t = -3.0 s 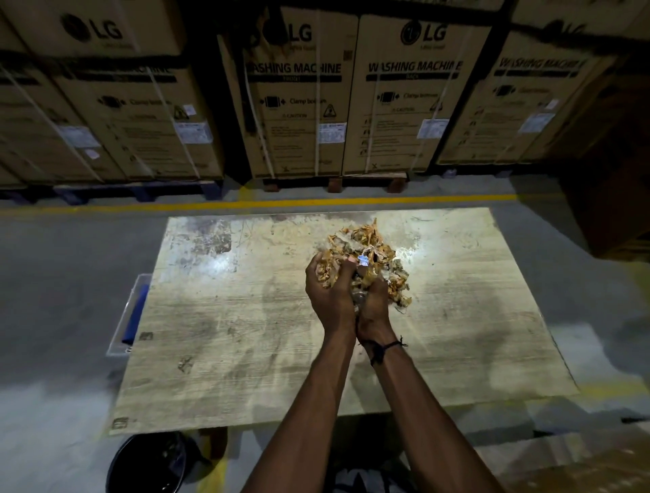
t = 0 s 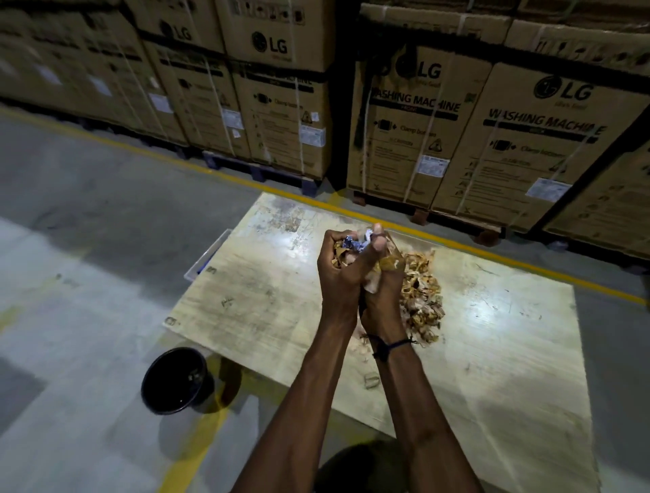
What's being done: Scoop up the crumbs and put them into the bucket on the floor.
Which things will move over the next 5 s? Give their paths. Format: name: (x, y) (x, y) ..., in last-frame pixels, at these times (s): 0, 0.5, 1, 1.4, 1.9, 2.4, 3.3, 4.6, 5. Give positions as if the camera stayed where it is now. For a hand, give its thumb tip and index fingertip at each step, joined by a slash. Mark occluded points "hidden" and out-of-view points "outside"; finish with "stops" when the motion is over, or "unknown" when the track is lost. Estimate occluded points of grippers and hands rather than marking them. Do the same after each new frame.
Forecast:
handful of brown scraps with blue-white wrapper: (362, 256) (182, 315) outside outside (46, 365) (84, 357) (182, 374) (190, 386) (190, 386)

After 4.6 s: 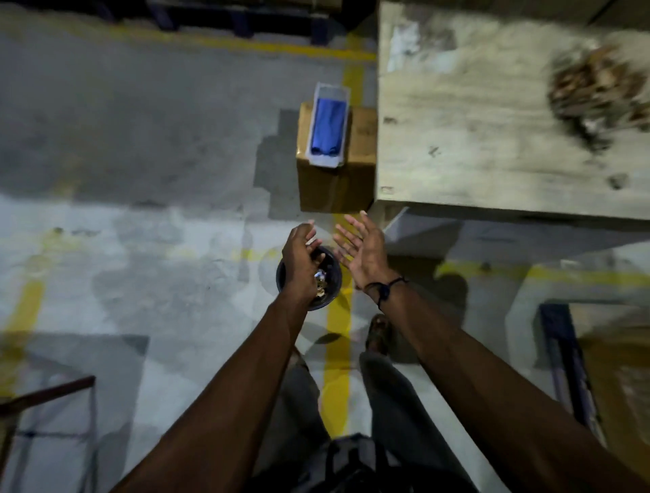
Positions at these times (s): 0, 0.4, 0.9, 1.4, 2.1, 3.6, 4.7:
handful of grey-brown scraps: hidden hidden hidden hidden (608, 130) (632, 158) (625, 152)
left hand: (312, 227)/(318, 226) (449, 182)/(459, 177) outside outside (611, 131)/(591, 111) (625, 144)/(611, 127) (618, 147)/(608, 144)
right hand: (360, 213)/(341, 217) (513, 209)/(486, 207) outside outside (629, 119)/(611, 109) outside (640, 149)/(637, 143)

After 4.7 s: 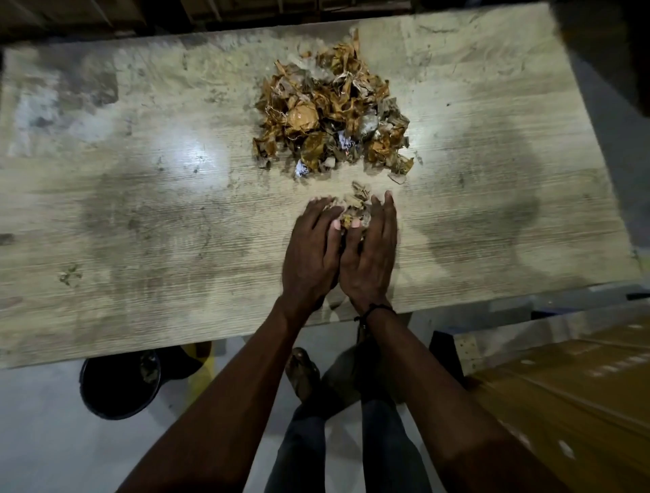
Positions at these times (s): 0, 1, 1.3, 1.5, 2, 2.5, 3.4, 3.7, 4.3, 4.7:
handful of grey-brown scraps: (351, 222) (346, 217) (350, 218) (354, 223) (339, 242) (259, 218) outside outside outside (13, 460)
left hand: (332, 220)/(337, 207) (327, 211)/(332, 196) (333, 208)/(334, 189) (341, 203)/(346, 197) (332, 213)/(327, 221) (201, 173)/(191, 160) unknown
right hand: (358, 220)/(373, 201) (359, 205)/(343, 192) (360, 204)/(348, 194) (361, 205)/(350, 197) (344, 205)/(331, 212) (230, 169)/(200, 144) unknown

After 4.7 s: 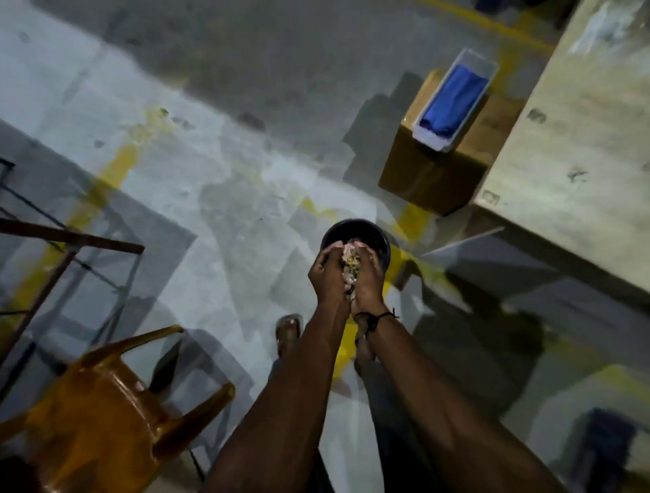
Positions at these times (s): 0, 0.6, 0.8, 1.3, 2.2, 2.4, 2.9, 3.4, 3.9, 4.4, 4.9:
left hand: (344, 253)/(346, 249) (328, 247)/(344, 247) (328, 248)/(341, 248) (325, 233)/(342, 234) outside outside outside outside outside outside outside
right hand: (354, 250)/(352, 244) (371, 256)/(359, 252) (379, 259)/(365, 257) (392, 253)/(371, 247) outside outside outside outside outside outside outside

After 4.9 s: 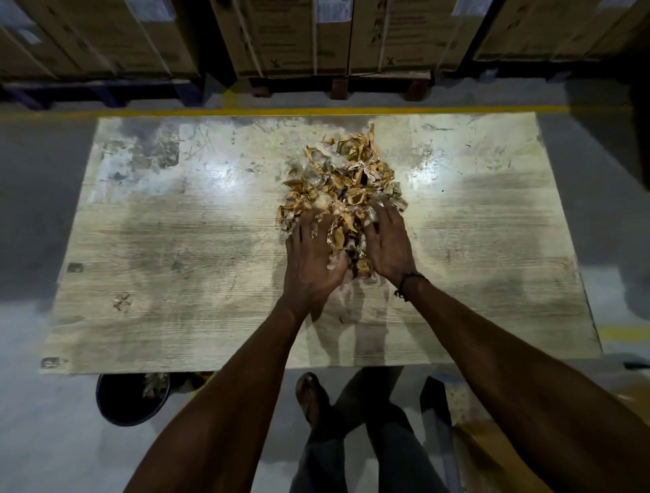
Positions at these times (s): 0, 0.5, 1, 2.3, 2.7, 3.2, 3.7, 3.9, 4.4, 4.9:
handful of orange-brown scraps with clear plastic: (343, 240) (352, 263) (348, 258) (344, 274) (347, 278) (348, 284) (353, 286) (359, 290) (350, 301) (271, 330)
left hand: (344, 253)/(332, 219) (350, 285)/(350, 256) (345, 259)/(338, 235) (342, 272)/(336, 252) (348, 272)/(343, 261) (348, 284)/(347, 262) (350, 278)/(352, 266) (360, 280)/(360, 267) (349, 283)/(349, 266) (275, 270)/(264, 273)
right hand: (369, 222)/(372, 201) (383, 254)/(384, 232) (373, 245)/(378, 232) (355, 274)/(362, 255) (364, 277)/(368, 257) (363, 286)/(368, 265) (371, 277)/(363, 263) (374, 276)/(368, 264) (359, 274)/(353, 269) (269, 284)/(273, 293)

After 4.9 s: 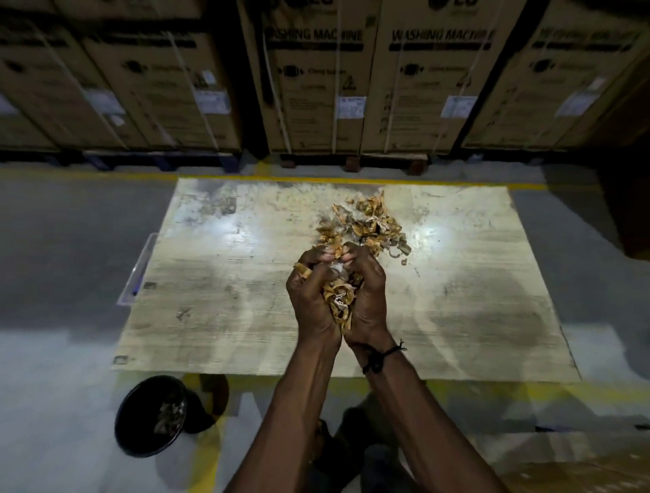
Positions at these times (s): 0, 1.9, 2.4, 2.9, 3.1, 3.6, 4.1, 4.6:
handful of orange-brown scraps with clear plastic: (338, 287) hidden (61, 432) (140, 420) (141, 415) (129, 413) stops

